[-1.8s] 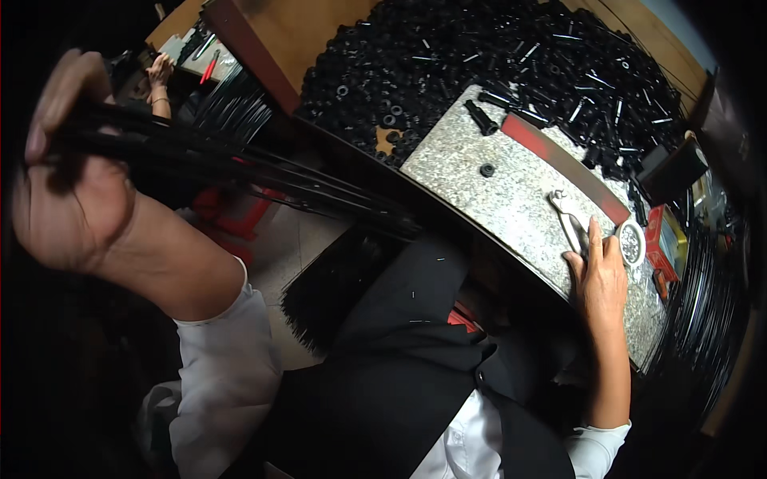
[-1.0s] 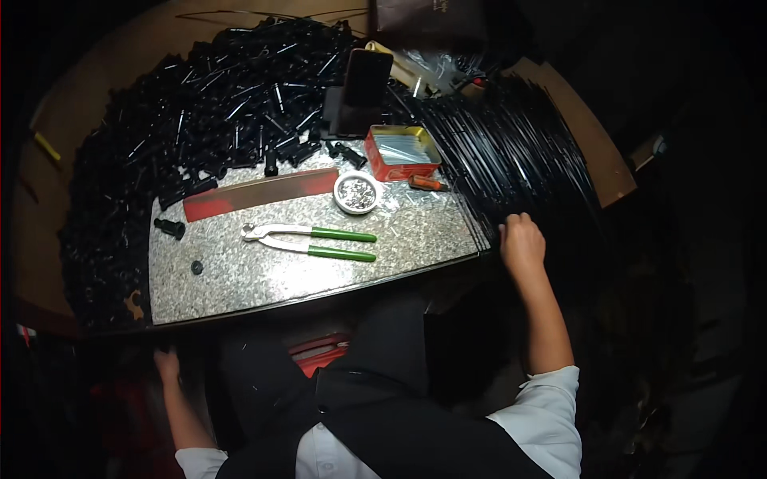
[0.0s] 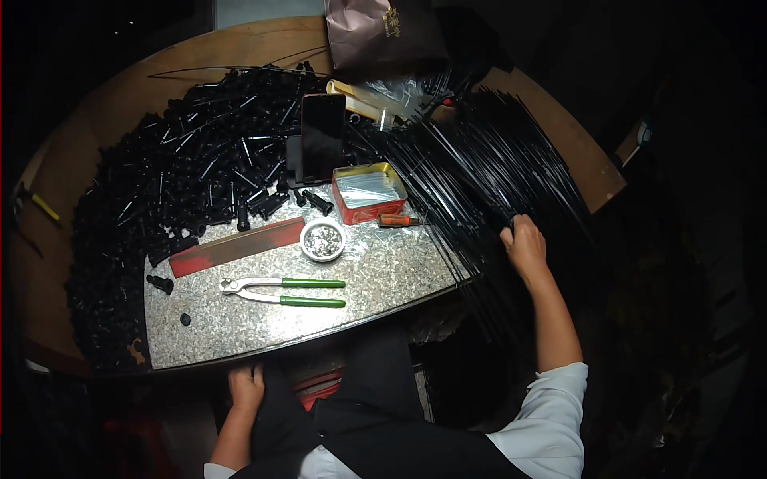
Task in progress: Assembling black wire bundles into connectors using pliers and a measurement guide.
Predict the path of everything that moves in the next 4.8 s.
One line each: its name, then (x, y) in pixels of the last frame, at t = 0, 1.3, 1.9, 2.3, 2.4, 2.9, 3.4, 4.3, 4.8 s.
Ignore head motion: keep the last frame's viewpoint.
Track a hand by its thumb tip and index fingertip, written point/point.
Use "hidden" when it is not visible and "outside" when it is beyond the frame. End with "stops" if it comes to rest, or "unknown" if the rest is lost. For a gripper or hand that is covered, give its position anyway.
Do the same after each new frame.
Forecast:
bundle of black hinged wire ribs: hidden (534, 121) (546, 114) (478, 46) (444, 32) (272, 92) (158, 193) (194, 149) outside
left hand: (259, 366)/(256, 364) (257, 369)/(255, 367) (258, 368)/(255, 365) (299, 382)/(295, 378) (295, 373)/(286, 364) (211, 260)/(159, 219) (194, 205)/(183, 197) (187, 208)/(181, 205) (156, 223)/(156, 218)
right hand: (507, 229)/(516, 231) (539, 143)/(544, 147) (554, 125)/(560, 130) (507, 90)/(518, 106) (487, 82)/(501, 98) (334, 124)/(354, 134) (241, 212)/(259, 207) (242, 158)/(257, 155) (370, 21)/(388, 37)

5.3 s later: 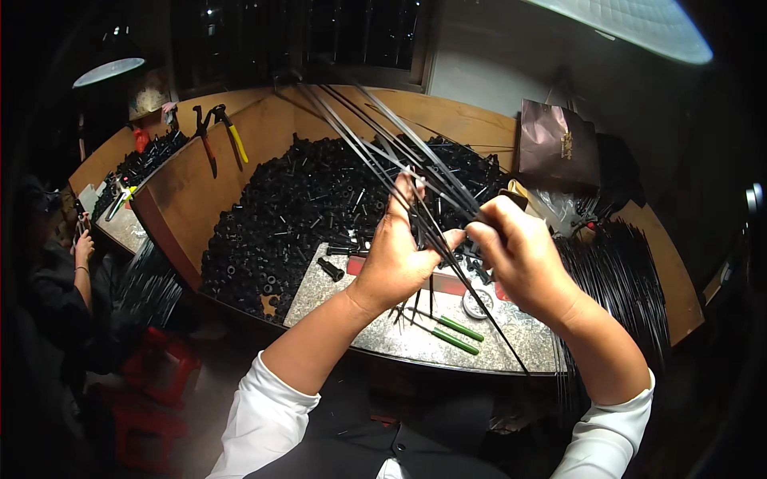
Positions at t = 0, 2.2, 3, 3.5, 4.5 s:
bundle of black hinged wire ribs: (437, 204) (393, 330) (410, 328) (412, 320) (410, 317)
left hand: (456, 234)/(414, 171) (388, 383)/(414, 340) (412, 374)/(420, 327) (414, 374)/(414, 323) (412, 377)/(421, 329)
right hand: (475, 228)/(484, 224) (393, 383)/(391, 379) (441, 379)/(442, 382) (410, 293)/(410, 305) (525, 265)/(526, 262)

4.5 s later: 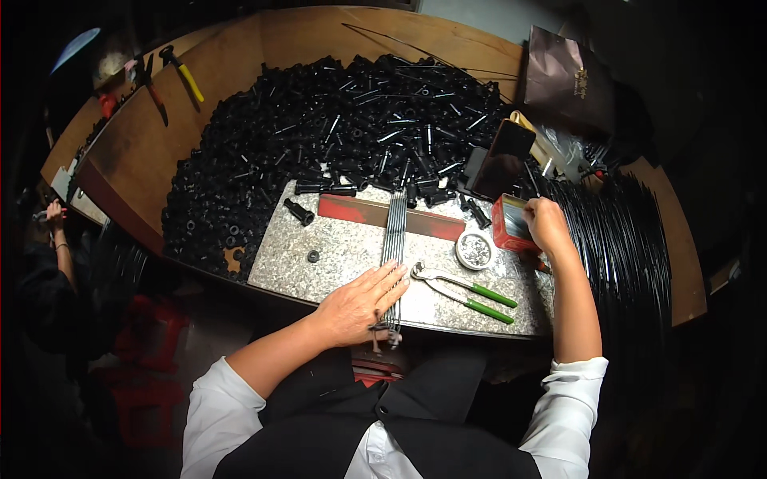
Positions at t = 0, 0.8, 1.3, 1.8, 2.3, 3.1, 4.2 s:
short thin silver wire: hidden hidden (429, 199) (413, 201) stops
right hand: (527, 208)/(528, 205) (537, 225)/(539, 220) (455, 214)/(443, 200) (436, 213)/(433, 207) (435, 213)/(427, 202) (434, 207)/(430, 200) (430, 205)/(429, 203)

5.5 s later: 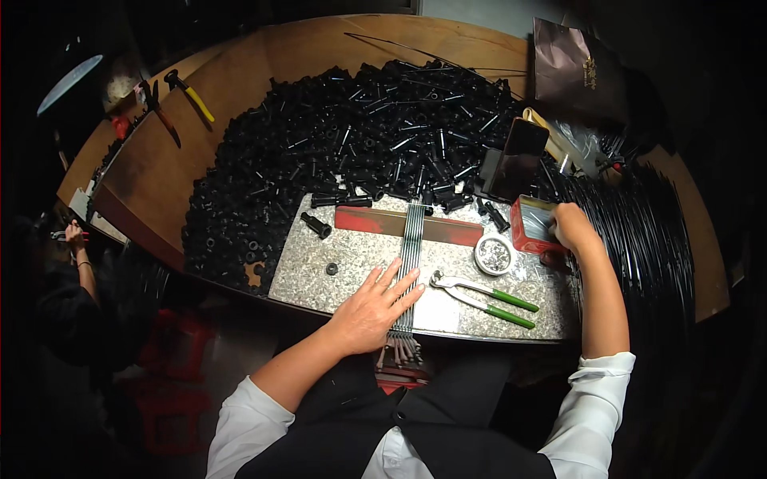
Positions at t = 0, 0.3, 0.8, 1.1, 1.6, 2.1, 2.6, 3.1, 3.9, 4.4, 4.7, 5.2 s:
bundle of black hinged wire ribs: (409, 275) (407, 275) (408, 274) hidden hidden hidden (407, 271) (406, 270) (407, 276) (407, 270) (404, 276) (395, 291)
short thin silver wire: hidden hidden (443, 203) (433, 204) (430, 204) (426, 202) (420, 201) (416, 200) stops
left hand: (389, 326)/(421, 287) (389, 326)/(419, 287) (413, 339)/(415, 285) unknown
right hand: (556, 221)/(554, 214) (561, 227)/(558, 225) (469, 214)/(459, 203) (452, 216)/(451, 212) (449, 215)/(448, 211) (444, 213)/(437, 204) (439, 210)/(431, 199) (438, 210)/(431, 199) (494, 202)/(474, 184) (555, 228)/(553, 226) (563, 215)/(567, 214) (516, 321)/(492, 309)

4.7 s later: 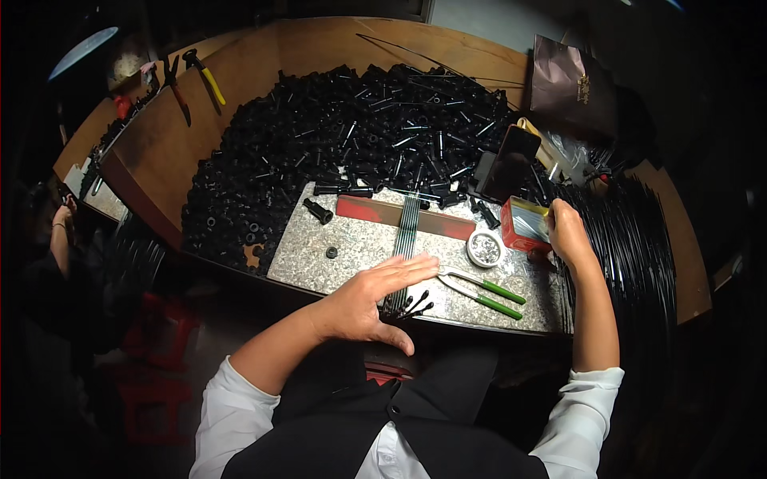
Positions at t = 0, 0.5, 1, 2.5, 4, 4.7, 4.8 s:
short thin silver wire: hidden (463, 283) (446, 296) (428, 299) (431, 283) (395, 301) (401, 292)
left hand: (408, 355)/(432, 270) (433, 319)/(449, 294) (428, 319)/(440, 297) (431, 332)/(438, 298) (403, 291)/(410, 278) (409, 331)/(424, 299) (399, 326)/(410, 282)
right hand: (550, 217)/(554, 215) (508, 296)/(488, 280) (494, 316)/(466, 295) (479, 309)/(454, 288) (481, 299)/(458, 281) (437, 314)/(423, 285) (438, 313)/(425, 290)

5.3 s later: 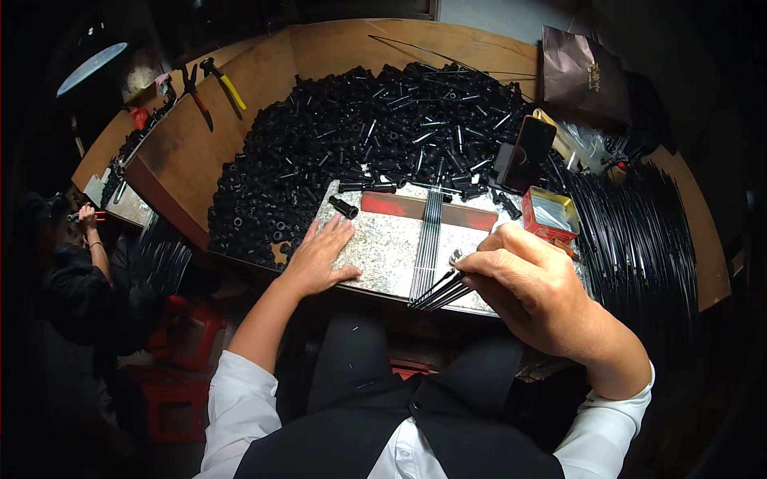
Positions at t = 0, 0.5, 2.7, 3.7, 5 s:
bundle of black hinged wire ribs: (425, 263) (428, 264) (484, 266) (458, 291) (445, 308)
left hand: (362, 274)/(350, 227) (423, 336)/(442, 265) (424, 300)/(438, 299) (475, 263)/(482, 224) (416, 274)/(422, 273)
right hand: (482, 282)/(469, 263) (493, 284)/(483, 266) (532, 239)/(501, 250) (433, 323)/(423, 313) (432, 306)/(427, 297)

